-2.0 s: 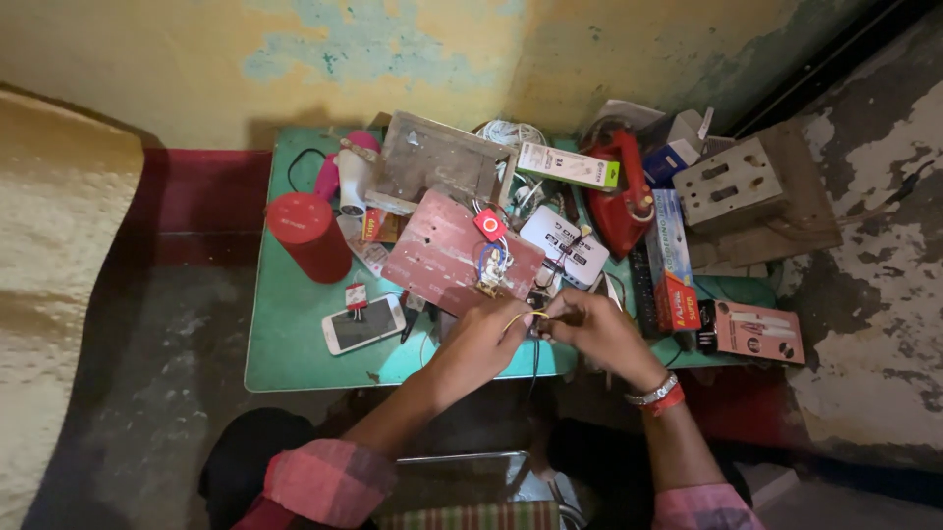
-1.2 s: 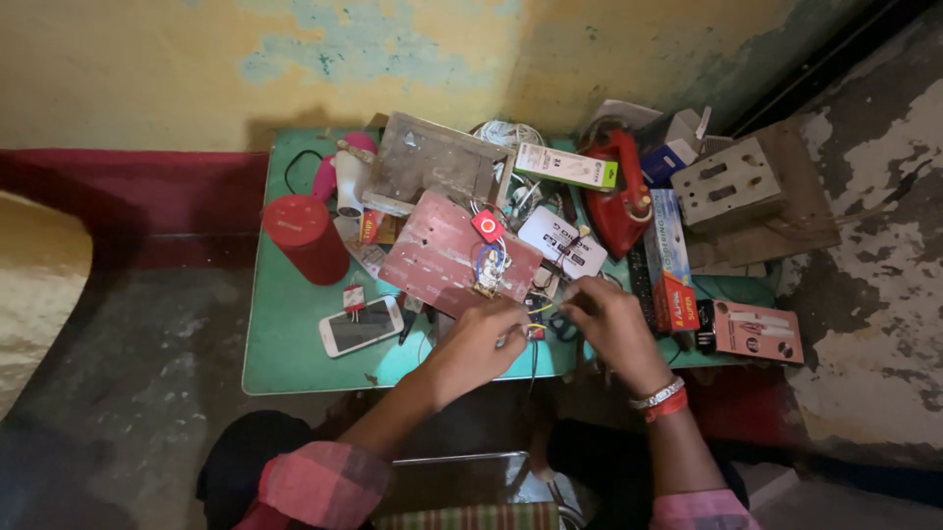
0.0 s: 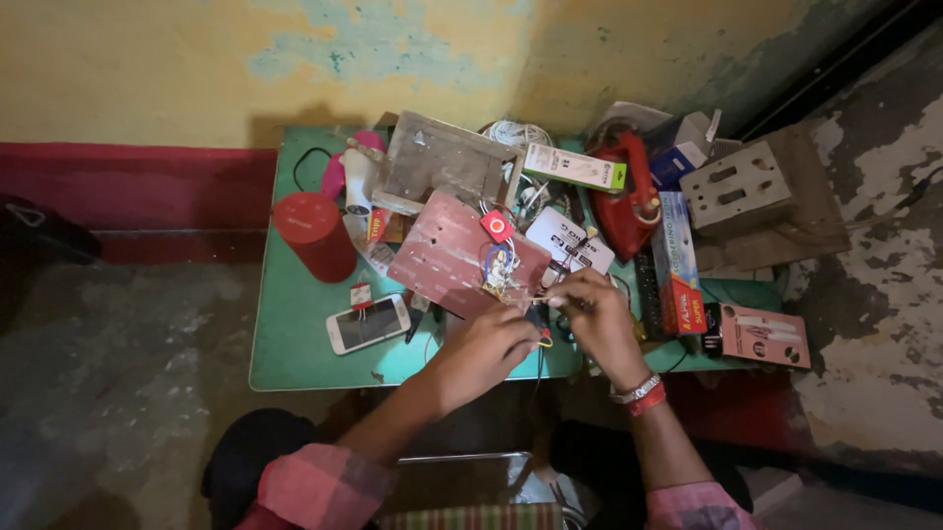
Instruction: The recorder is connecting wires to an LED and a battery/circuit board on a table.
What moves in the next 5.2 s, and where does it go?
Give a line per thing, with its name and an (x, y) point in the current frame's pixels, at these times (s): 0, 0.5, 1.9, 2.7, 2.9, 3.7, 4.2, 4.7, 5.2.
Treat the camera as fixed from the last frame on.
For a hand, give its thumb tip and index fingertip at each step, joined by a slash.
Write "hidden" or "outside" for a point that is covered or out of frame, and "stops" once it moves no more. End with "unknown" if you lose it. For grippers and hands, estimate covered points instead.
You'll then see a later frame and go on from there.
yellow wire: (536, 302) (546, 338) (545, 343) (545, 343) (544, 343) (527, 343) (531, 339) (502, 339) (502, 339)
left hand: (530, 348)/(533, 342) (531, 352)/(530, 346) (532, 350)/(527, 346) (524, 353)/(526, 347) (524, 352)/(526, 346) (530, 354)/(530, 341) (540, 351)/(528, 337) (517, 315)/(515, 305) (460, 264)/(465, 262)
right hand: (560, 302)/(550, 289) (547, 294)/(542, 287) (549, 299)/(541, 298) (549, 300)/(542, 300) (548, 302)/(543, 302) (552, 308)/(545, 302) (578, 303)/(561, 288) (585, 278)/(572, 256) (531, 240)/(530, 231)

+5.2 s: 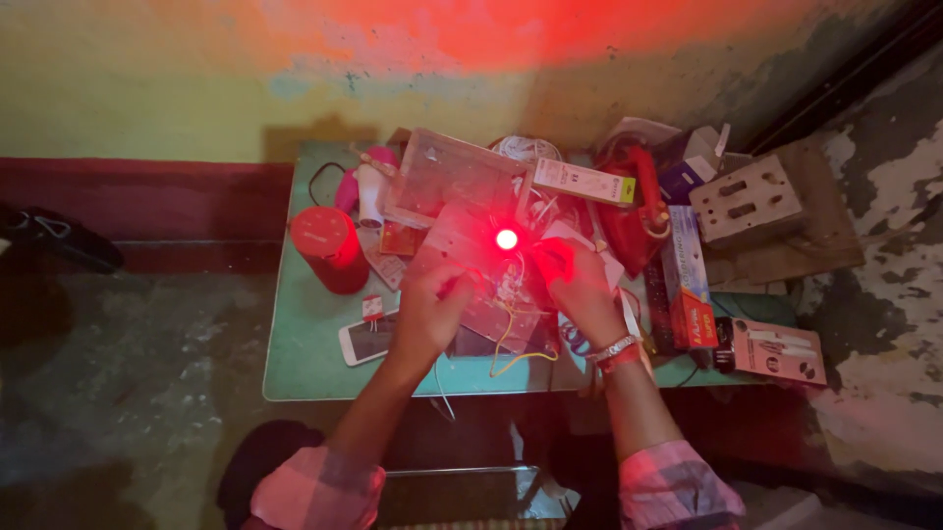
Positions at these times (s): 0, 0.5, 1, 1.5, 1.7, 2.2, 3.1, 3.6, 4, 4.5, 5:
red LED module with leads: (507, 238) (508, 244) (498, 247) (495, 256) (501, 256) (507, 281) (507, 277) (509, 273) (517, 271) (533, 257) (530, 259)
left hand: (468, 282)/(472, 280) (467, 275)/(469, 274) (460, 278)/(456, 249) (467, 270)/(487, 231) (468, 269)/(493, 234) (491, 275)/(491, 264) (486, 284)/(493, 269) (493, 277)/(502, 263) (504, 274)/(503, 261) (516, 259)/(523, 245) (518, 257)/(523, 242)
right hand: (538, 258)/(537, 250) (537, 267)/(540, 244) (530, 264)/(537, 239) (525, 271)/(524, 249) (528, 269)/(526, 252) (545, 287)/(522, 266) (515, 232)/(509, 216) (529, 234)/(531, 220) (552, 236)/(552, 221) (562, 246)/(564, 239) (543, 256)/(545, 250)

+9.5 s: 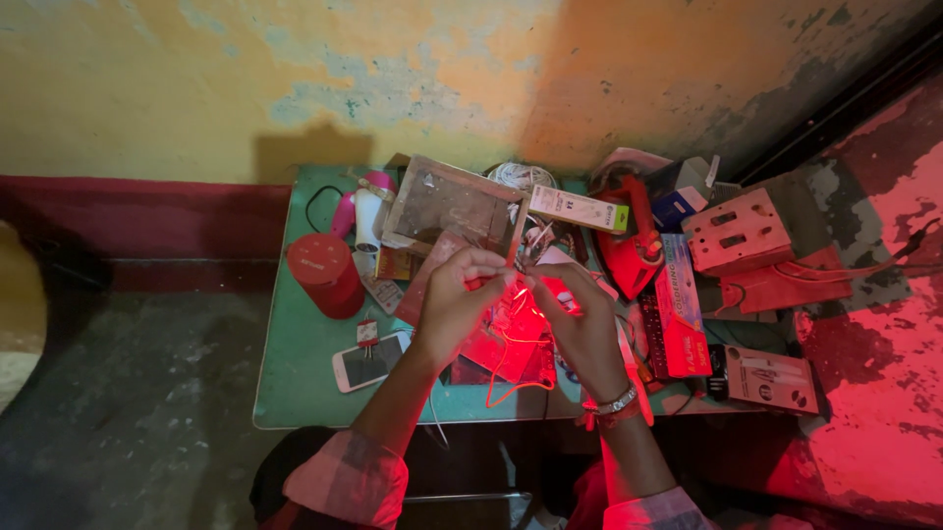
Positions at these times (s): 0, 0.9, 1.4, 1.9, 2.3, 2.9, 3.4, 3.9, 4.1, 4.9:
right hand: (533, 284)/(533, 275) (526, 302)/(520, 284) (525, 303)/(521, 283) (522, 306)/(520, 282) (518, 307)/(520, 283) (524, 293)/(528, 278) (535, 285)/(535, 275) stops

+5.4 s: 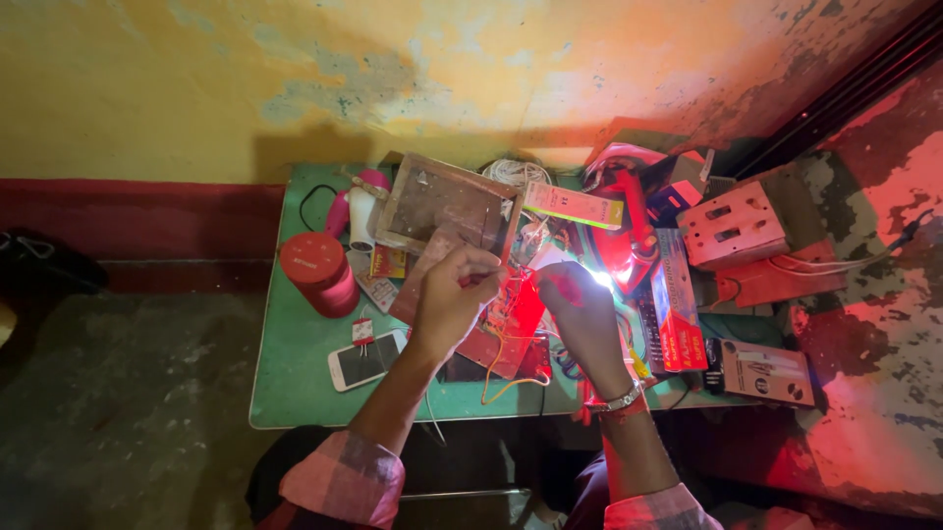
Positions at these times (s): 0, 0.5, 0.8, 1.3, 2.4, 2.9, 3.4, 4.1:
red LED module with leads: (523, 283) (524, 283) (522, 283) (520, 287) (508, 298) stops
right hand: (542, 284)/(540, 280) (544, 283)/(543, 277) (537, 285)/(538, 282) (541, 305)/(535, 282) (518, 299)/(520, 286) (521, 293)/(525, 285) stops

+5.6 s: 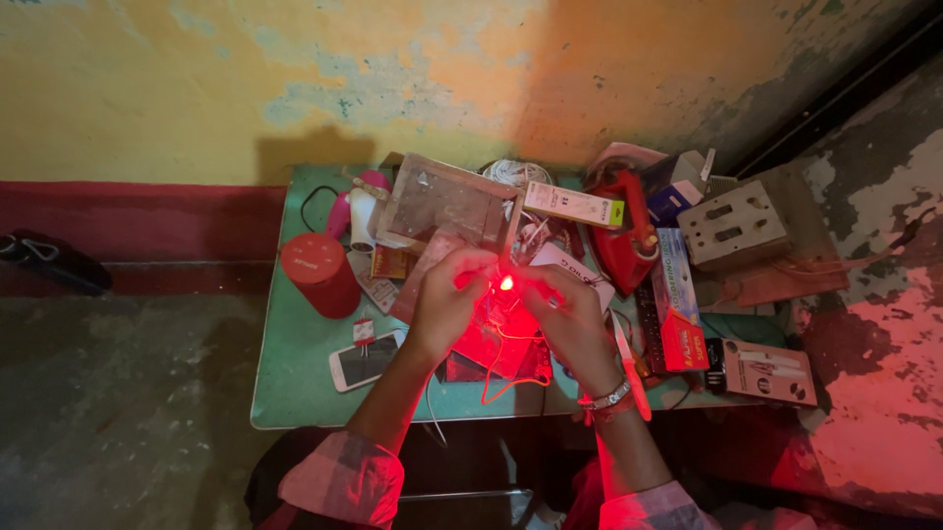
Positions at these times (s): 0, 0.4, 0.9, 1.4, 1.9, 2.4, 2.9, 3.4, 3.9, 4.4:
red LED module with leads: (507, 283) (512, 285) (519, 285) (520, 285) (524, 282) (524, 282) (525, 282) (521, 285) (525, 279) (529, 274)
yellow wire: (498, 384) (498, 384) (498, 384) (498, 384) (498, 384) (498, 384) (517, 336) (521, 338) (516, 336) (511, 307)
left hand: (488, 272)/(493, 259) (494, 273)/(497, 262) (493, 278)/(499, 262) (491, 275)/(495, 258) (491, 279)/(495, 257) (494, 284)/(496, 261) (548, 393)/(528, 366) (540, 385)/(543, 379) (544, 377)/(536, 370) (509, 334)/(507, 332)
right hand: (524, 290)/(514, 270) (520, 296)/(515, 272) (518, 291)/(517, 271) (519, 289)/(520, 270) (517, 288)/(520, 269) (519, 286)/(519, 268) (528, 280)/(531, 265) (526, 282)/(529, 266) (523, 280)/(525, 266) (535, 276)/(535, 260)

